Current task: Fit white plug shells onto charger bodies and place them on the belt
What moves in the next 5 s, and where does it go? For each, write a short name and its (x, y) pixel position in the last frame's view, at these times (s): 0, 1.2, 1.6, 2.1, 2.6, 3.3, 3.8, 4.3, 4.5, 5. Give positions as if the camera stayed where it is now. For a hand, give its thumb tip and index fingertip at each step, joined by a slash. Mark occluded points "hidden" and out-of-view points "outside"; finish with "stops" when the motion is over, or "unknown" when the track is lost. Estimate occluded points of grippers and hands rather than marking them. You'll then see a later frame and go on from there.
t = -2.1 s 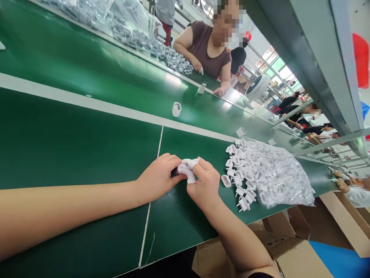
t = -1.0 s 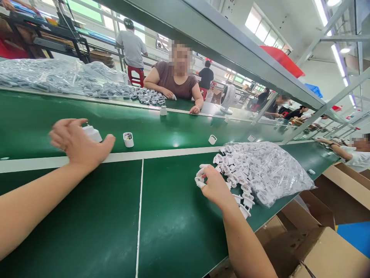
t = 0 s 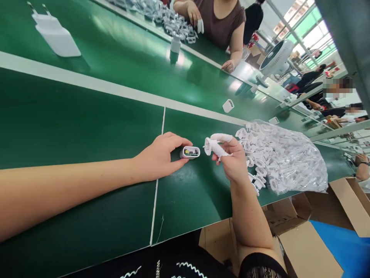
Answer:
white charger body: (190, 152) (182, 149) (182, 151) (197, 154) (140, 57) (64, 34) stops
white two-pin plug shell: (208, 146) (187, 147) (186, 148) (200, 149) (137, 48) (49, 14) stops
white charger body: (228, 106) (228, 106) (228, 106) (228, 106) (228, 106) (195, 99) (194, 149) (189, 149) (187, 149) (185, 149)
white two-pin plug shell: hidden (231, 145) (231, 145) (231, 145) (227, 147) (229, 137) (215, 142) (195, 144) (189, 145) (187, 144)
left hand: (190, 159)/(192, 148) (193, 159)/(193, 153) (193, 158)/(193, 152) (196, 157)/(194, 149) (148, 65)/(129, 55) (186, 104)/(185, 90) (193, 162)/(195, 141) (194, 158)/(193, 151) stops
right hand: (210, 144)/(211, 137) (197, 149)/(190, 144) (197, 149)/(190, 148) (194, 148)/(197, 135) (228, 149)/(225, 142) (231, 138)/(224, 131) (214, 144)/(215, 144) (203, 150)/(193, 138) (195, 150)/(187, 139) (197, 147)/(190, 140)

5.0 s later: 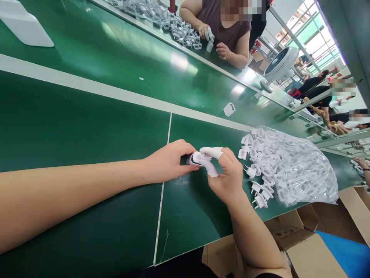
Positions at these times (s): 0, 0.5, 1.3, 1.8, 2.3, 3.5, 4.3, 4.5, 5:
white charger body: (194, 161) (191, 162) (219, 159) (207, 103) hidden (45, 46) stops
white two-pin plug shell: (198, 158) (194, 160) (213, 156) (192, 96) hidden (81, 26) stops
white charger body: (230, 110) (230, 110) (230, 110) (230, 110) (230, 110) (198, 157) (186, 158) stops
white two-pin plug shell: hidden hidden hidden hidden (243, 148) (212, 144) (190, 157) stops
left hand: (201, 168)/(198, 162) (200, 168)/(198, 163) (199, 151)/(207, 154) (190, 109)/(180, 102) (182, 80)/(158, 61) (195, 165)/(196, 156) (196, 165)/(196, 159) stops
right hand: (206, 157)/(198, 151) (204, 158)/(196, 157) (208, 159)/(207, 150) (237, 153)/(242, 146) (241, 155)/(243, 147) (219, 152)/(215, 144) (197, 157)/(194, 155) stops

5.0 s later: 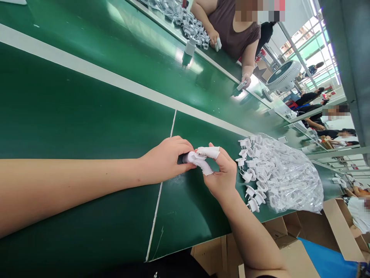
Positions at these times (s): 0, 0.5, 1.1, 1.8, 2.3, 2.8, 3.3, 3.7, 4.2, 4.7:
white charger body: (188, 158) (207, 155) (228, 152) (230, 156) (235, 157) (227, 164) (234, 164) (226, 166) (220, 170) (209, 175)
white two-pin plug shell: (193, 157) (199, 152) (209, 152) (210, 142) (216, 142) (212, 147) (215, 147) (210, 149) (207, 152) (202, 154)
left hand: (197, 165)/(196, 159) (199, 159)/(198, 155) (195, 146)/(204, 152) (196, 140)/(202, 161) (197, 142)/(211, 157) (196, 147)/(210, 159) (204, 153)/(199, 169) (206, 153)/(205, 157) (207, 152)/(204, 160) (202, 132)/(199, 158)
right hand: (200, 156)/(195, 154) (197, 163)/(205, 145) (205, 160)/(209, 150) (199, 169)/(214, 149) (204, 168)/(220, 149) (201, 172)/(215, 156) (202, 171)/(221, 158) (201, 174)/(216, 160) (199, 181)/(210, 162) (193, 183)/(201, 165)

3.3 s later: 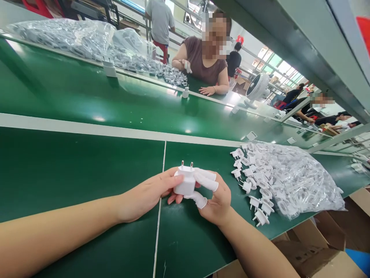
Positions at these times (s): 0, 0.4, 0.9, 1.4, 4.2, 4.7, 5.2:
white charger body: (184, 184) (182, 188) (178, 194) (171, 198) (80, 110) stops
white two-pin plug shell: (186, 171) (182, 173) (179, 176) (174, 179) (68, 97) stops
white charger body: (252, 136) (252, 136) (252, 136) (252, 136) (252, 136) (192, 125) (187, 165)
white two-pin plug shell: hidden hidden hidden hidden (237, 159) (232, 157) (218, 160)
left hand: (186, 176)/(187, 191) (188, 176)/(192, 179) (188, 174)/(189, 181) (176, 161)/(183, 181) unknown
right hand: (192, 192)/(198, 177) (190, 195)/(194, 180) (189, 203)/(189, 183) (182, 206)/(184, 188) (238, 158)/(237, 150) (236, 163)/(230, 155) (225, 160)/(217, 151)

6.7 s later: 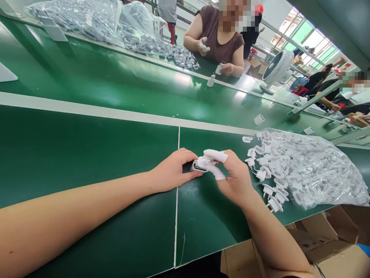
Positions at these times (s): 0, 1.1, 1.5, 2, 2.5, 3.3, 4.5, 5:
white charger body: (199, 166) (192, 165) (195, 164) (192, 165) (193, 166) (171, 99) (78, 89) (78, 89)
white two-pin plug shell: (203, 162) (195, 162) (198, 159) (194, 162) (195, 163) (171, 94) (68, 78) (68, 78)
white charger body: (259, 120) (259, 120) (259, 120) (259, 120) (259, 120) (259, 120) (216, 167) (204, 163)
white two-pin plug shell: hidden hidden hidden hidden hidden (243, 139) (228, 147) (212, 156)
left hand: (203, 174)/(202, 166) (203, 172)/(200, 168) (203, 172)/(200, 167) (203, 173)/(200, 167) (203, 173)/(199, 168) (170, 104)/(164, 97) (203, 173)/(204, 155) (202, 173)/(203, 165)
right hand: (211, 164)/(204, 154) (207, 164)/(198, 164) (208, 162)/(199, 158) (208, 164)/(201, 169) (211, 166)/(208, 173) (240, 149)/(238, 144) (231, 141)/(228, 144) (212, 155)/(213, 150)

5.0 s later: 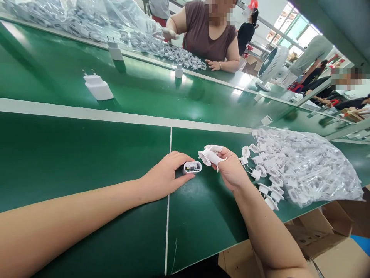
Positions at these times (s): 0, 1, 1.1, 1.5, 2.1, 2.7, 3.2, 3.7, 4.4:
white charger body: (193, 167) (183, 168) (182, 167) (183, 168) (187, 166) (184, 172) (183, 179) (199, 162) (139, 92)
white two-pin plug shell: (204, 158) (181, 167) (181, 165) (183, 166) (188, 164) (186, 182) (178, 187) (196, 152) (134, 83)
left hand: (194, 175)/(196, 167) (194, 175)/(193, 171) (193, 174)/(193, 171) (193, 174)/(193, 170) (186, 169)/(193, 164) (178, 174)/(194, 166) (185, 162)/(186, 172) (197, 164)/(194, 157) (184, 103)/(178, 101)
right hand: (203, 156)/(206, 151) (194, 167)/(188, 159) (193, 166)/(187, 161) (195, 164)/(190, 164) (187, 171)/(189, 153) (192, 174)/(189, 164) (187, 177)/(184, 168) (206, 155)/(209, 145) (233, 146)/(230, 145)

